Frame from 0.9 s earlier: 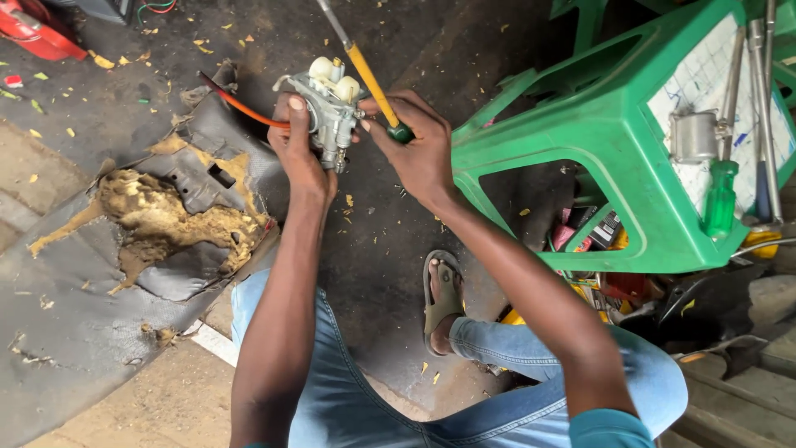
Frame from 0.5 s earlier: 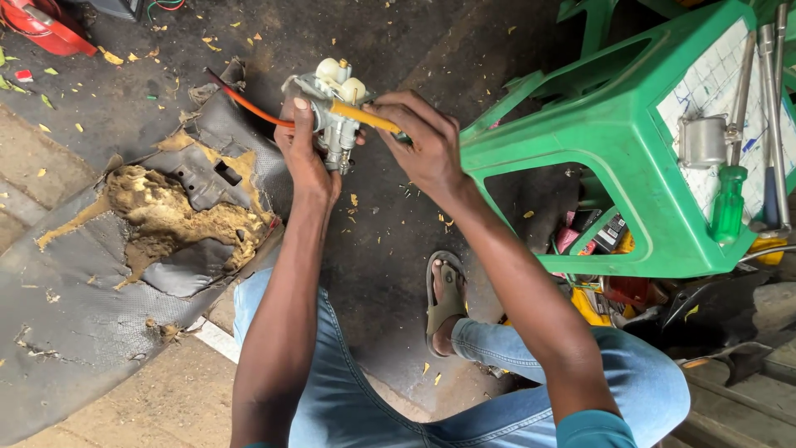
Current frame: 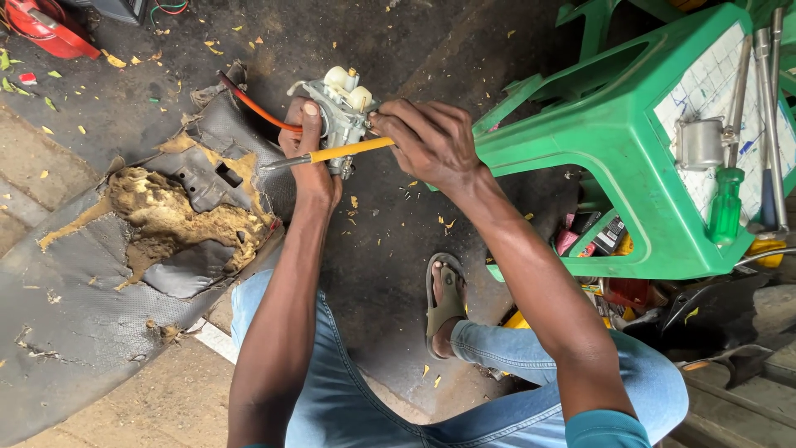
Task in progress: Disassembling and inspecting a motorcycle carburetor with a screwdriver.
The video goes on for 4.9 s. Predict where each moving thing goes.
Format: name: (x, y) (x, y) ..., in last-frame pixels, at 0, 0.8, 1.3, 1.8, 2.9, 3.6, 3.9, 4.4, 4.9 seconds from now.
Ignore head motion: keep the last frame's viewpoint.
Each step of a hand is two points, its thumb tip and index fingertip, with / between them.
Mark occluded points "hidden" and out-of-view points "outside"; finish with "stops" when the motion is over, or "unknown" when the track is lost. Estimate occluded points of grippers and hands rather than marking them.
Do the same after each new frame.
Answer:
metal carburetor with orange hose: (340, 119) (325, 113) (334, 115) (335, 117) (342, 120) (343, 122) (341, 120) (325, 108) (382, 118)
yellow-shaft screwdriver with green handle: (352, 149) (449, 172) (442, 174) (446, 177) (448, 176) (451, 176) (449, 171) (623, 60) (653, 68)
left hand: (308, 105)/(326, 115) (289, 100)/(312, 106) (301, 102)/(318, 111) (304, 105)/(317, 120) (314, 107)/(319, 125) (316, 110)/(319, 127) (314, 109)/(320, 124) (291, 97)/(309, 88) (358, 100)/(369, 109)
right hand: (379, 127)/(375, 116) (489, 216)/(482, 178) (482, 217)/(472, 177) (484, 220)/(477, 183) (491, 215)/(484, 180) (493, 214)/(488, 182) (496, 210)/(488, 182) (623, 102)/(642, 75) (638, 66)/(649, 62)

